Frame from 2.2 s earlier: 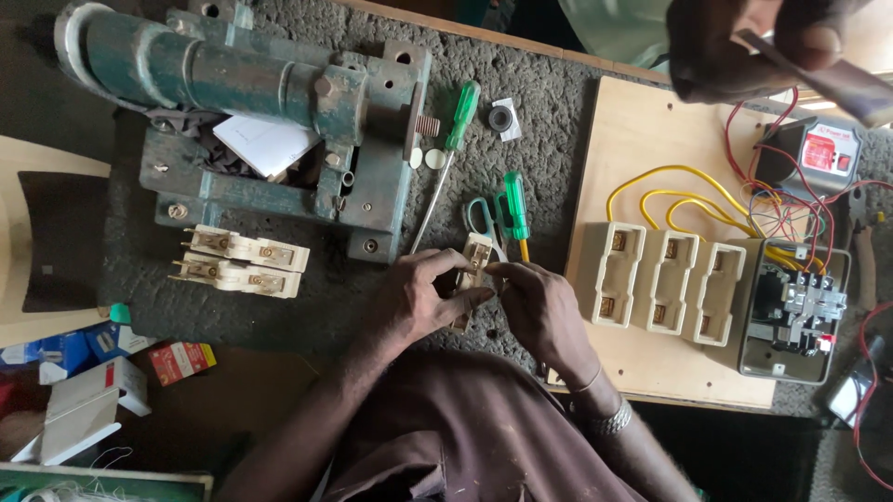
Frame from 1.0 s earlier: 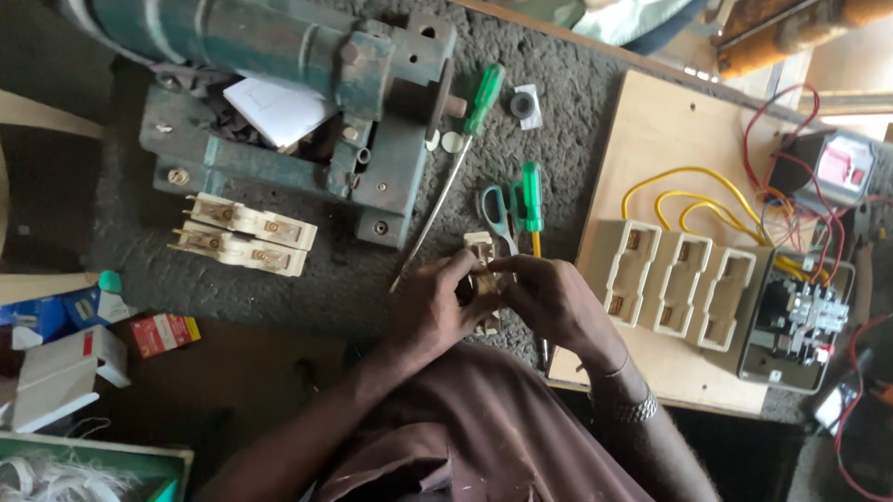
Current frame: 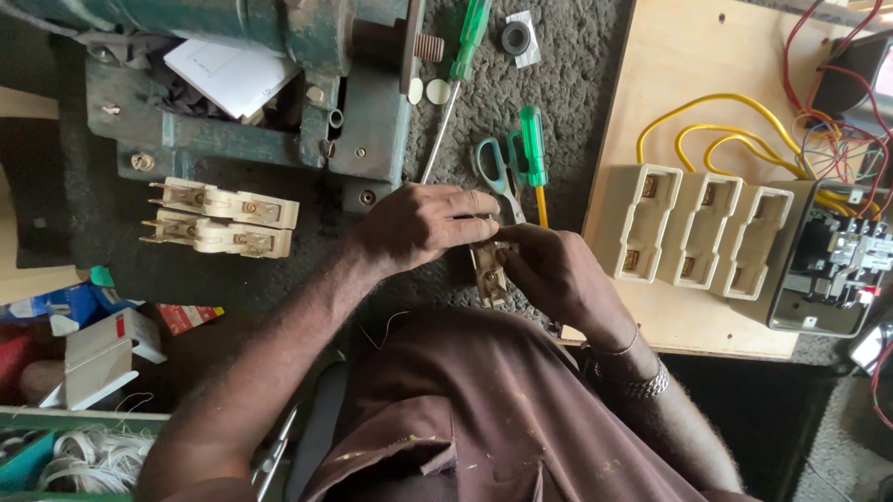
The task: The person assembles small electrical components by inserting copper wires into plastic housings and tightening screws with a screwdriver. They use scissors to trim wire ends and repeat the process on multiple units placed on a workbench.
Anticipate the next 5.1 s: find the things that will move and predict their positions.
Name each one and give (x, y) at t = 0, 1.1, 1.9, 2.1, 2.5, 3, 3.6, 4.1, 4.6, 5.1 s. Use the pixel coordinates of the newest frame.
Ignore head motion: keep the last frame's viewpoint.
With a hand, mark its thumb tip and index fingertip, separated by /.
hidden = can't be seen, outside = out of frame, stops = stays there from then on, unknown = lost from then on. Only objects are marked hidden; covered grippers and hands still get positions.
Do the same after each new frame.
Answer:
thin copper wire: hidden hidden (430, 311) (430, 311) (430, 311) (426, 323) (430, 322) (420, 321) (469, 242) (487, 239)
left hand: (471, 228)/(491, 229) (484, 280)/(501, 225) (454, 254)/(460, 208) (412, 255)/(414, 230) (379, 309)/(381, 293) (405, 338)/(405, 324) (406, 330)/(412, 330) (409, 318)/(406, 307) (456, 249)/(459, 240) (472, 244)/(477, 235)
right hand: (504, 255)/(498, 238) (497, 270)/(470, 268) (521, 282)/(509, 256) (533, 278)/(524, 256) (547, 284)/(535, 269) (554, 344)/(537, 335) (548, 343)/(531, 335) (545, 316)/(533, 305) (566, 218)/(575, 179) (525, 175)/(549, 120)

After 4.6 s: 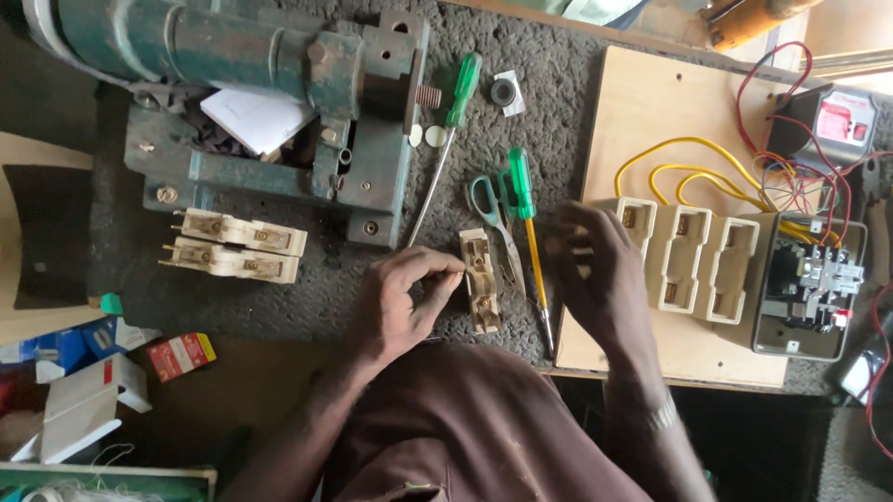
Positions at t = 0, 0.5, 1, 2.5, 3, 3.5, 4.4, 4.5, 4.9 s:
thin copper wire: (467, 271) (483, 269) (493, 277) (406, 274) (445, 271) (493, 274) stops
left hand: (457, 274)/(460, 266) (470, 271)/(475, 263) (481, 278)/(483, 267) (364, 285)/(394, 276) (466, 341)/(490, 340) (480, 298)/(464, 249) (476, 296)/(470, 270) (473, 292)/(469, 267) (465, 290)/(471, 268)
right hand: (556, 244)/(561, 210) (516, 211)/(534, 162) (498, 280)/(500, 263) (514, 269)/(515, 266) (505, 264)/(503, 259) (500, 269)/(497, 270) (497, 266)/(494, 270) stops

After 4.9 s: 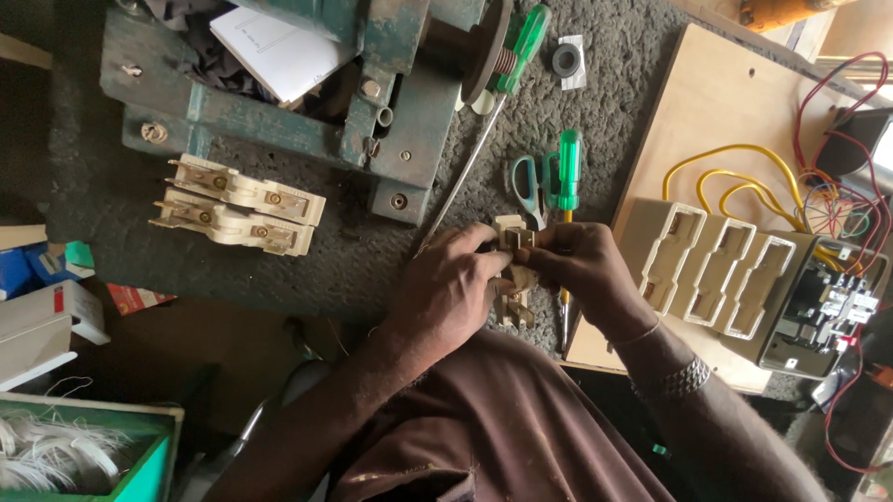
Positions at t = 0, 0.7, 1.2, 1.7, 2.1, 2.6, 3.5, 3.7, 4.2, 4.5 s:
green-handled screwdriver with yellow shaft: (568, 223) (568, 223) (568, 223) (568, 223) (569, 226) (715, 252) (722, 324) (715, 318) stops
left hand: (494, 276)/(503, 252) (485, 274)/(501, 255) (490, 276)/(504, 259) (504, 283)/(501, 266) (509, 284)/(505, 257) (507, 285)/(501, 251) (520, 292)/(503, 246) stops
right hand: (523, 253)/(524, 254) (523, 248)/(527, 250) (524, 248)/(529, 249) (543, 238)/(545, 241) (565, 206)/(595, 201) (681, 263)/(736, 231) (629, 289)/(640, 281) (622, 282)/(633, 273) stops

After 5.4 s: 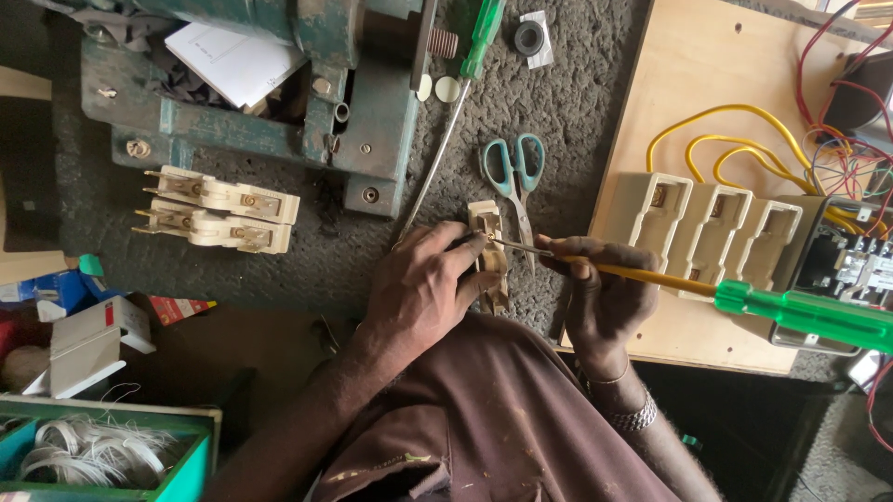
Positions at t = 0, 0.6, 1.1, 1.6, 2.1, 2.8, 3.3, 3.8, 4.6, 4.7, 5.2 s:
green-handled screwdriver with yellow shaft: (688, 284) (658, 301) (638, 309) (636, 300) (626, 293) (600, 269) (594, 260) (607, 267) (540, 219) stops
thin copper wire: hidden (399, 244) (396, 248) (395, 248) (395, 246) (394, 246) (392, 245) (395, 244) (399, 289) (404, 290) (544, 312)
left hand: (503, 282)/(479, 234) (494, 275)/(480, 233) (498, 278)/(477, 236) (499, 282)/(476, 237) (502, 281)/(477, 238) (493, 281)/(478, 238) (494, 280)/(477, 241) (492, 283)/(478, 244) (430, 244)/(435, 230) (442, 253)/(442, 234) (483, 266)/(484, 227)
right hand: (583, 259)/(600, 249) (548, 261)/(571, 250) (534, 261)/(557, 256) (533, 261)/(553, 255) (523, 257)/(547, 250) (498, 263)/(516, 241) (503, 262)/(517, 239) (517, 255)/(534, 239) (524, 250)/(546, 230) (525, 256)/(539, 226) (516, 283)/(514, 264)

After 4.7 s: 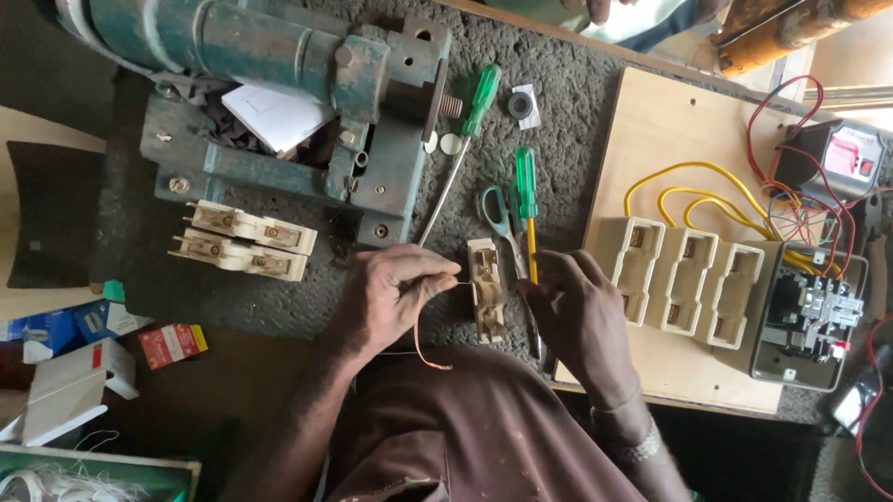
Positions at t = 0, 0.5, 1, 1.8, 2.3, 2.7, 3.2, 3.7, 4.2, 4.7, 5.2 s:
cream porcelain fuse carrier: (486, 290) (486, 290) (486, 290) (495, 296) (513, 298) (513, 322) (511, 304) (507, 302) (507, 303) (502, 308) (500, 308)
thin copper wire: (417, 314) (544, 331) (568, 391) hidden hidden hidden hidden hidden hidden hidden (611, 262)
left hand: (451, 280)/(452, 264) (490, 288)/(490, 254) (512, 298)/(515, 296) (503, 308)/(499, 287) (516, 322)/(521, 303) (516, 347)/(521, 333) (517, 324)/(524, 320) (511, 330)/(528, 297) (507, 319)/(509, 292) (485, 321)/(505, 294) (485, 326)/(505, 296)
right hand: (524, 286)/(536, 259) (518, 306)/(516, 288) (571, 358)/(549, 357) (523, 319)/(526, 300) (544, 328)/(522, 297) (530, 366)/(523, 347) (611, 341)/(601, 337) (609, 358)/(598, 352) (680, 360)/(683, 354) (748, 319)/(769, 305) (542, 334)/(523, 303)

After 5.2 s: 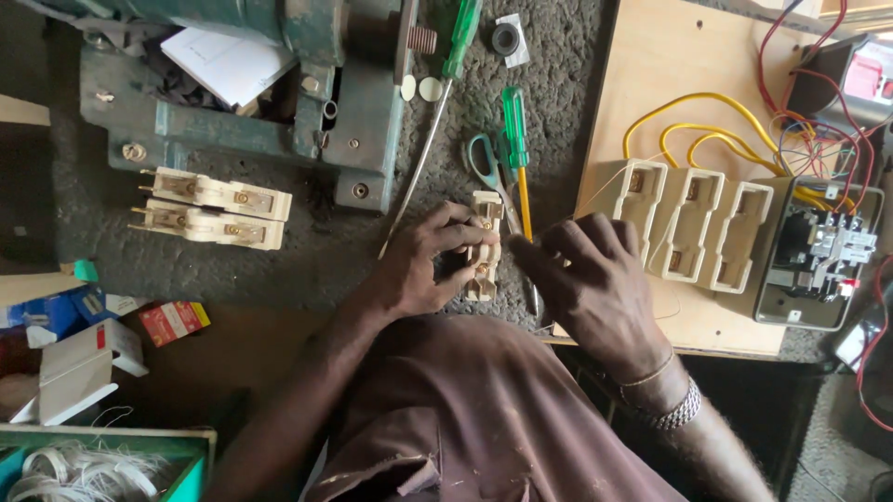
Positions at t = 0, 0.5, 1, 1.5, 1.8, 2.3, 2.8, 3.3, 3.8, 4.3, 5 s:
thin copper wire: (614, 188) (630, 206) (681, 187) (665, 196) (662, 195) (657, 206) (656, 196) (655, 193) (656, 193) (651, 194) (650, 205)
left hand: (473, 270)/(494, 235) (475, 266)/(494, 231) (485, 258)/(492, 228) (491, 249)/(480, 234) (505, 244)/(472, 231) (498, 235)/(477, 229) (484, 228)/(477, 226) (479, 231)/(470, 221) (479, 229)/(468, 194) (483, 229)/(493, 193) (489, 233)/(492, 199)
right hand: (534, 275)/(512, 241) (549, 305)/(539, 295) (529, 225)/(519, 224) (522, 223)/(519, 214) (516, 215)/(521, 210) (531, 245)/(519, 221) (520, 239)/(506, 218) (518, 239)/(505, 219) (518, 240)/(505, 222) stops

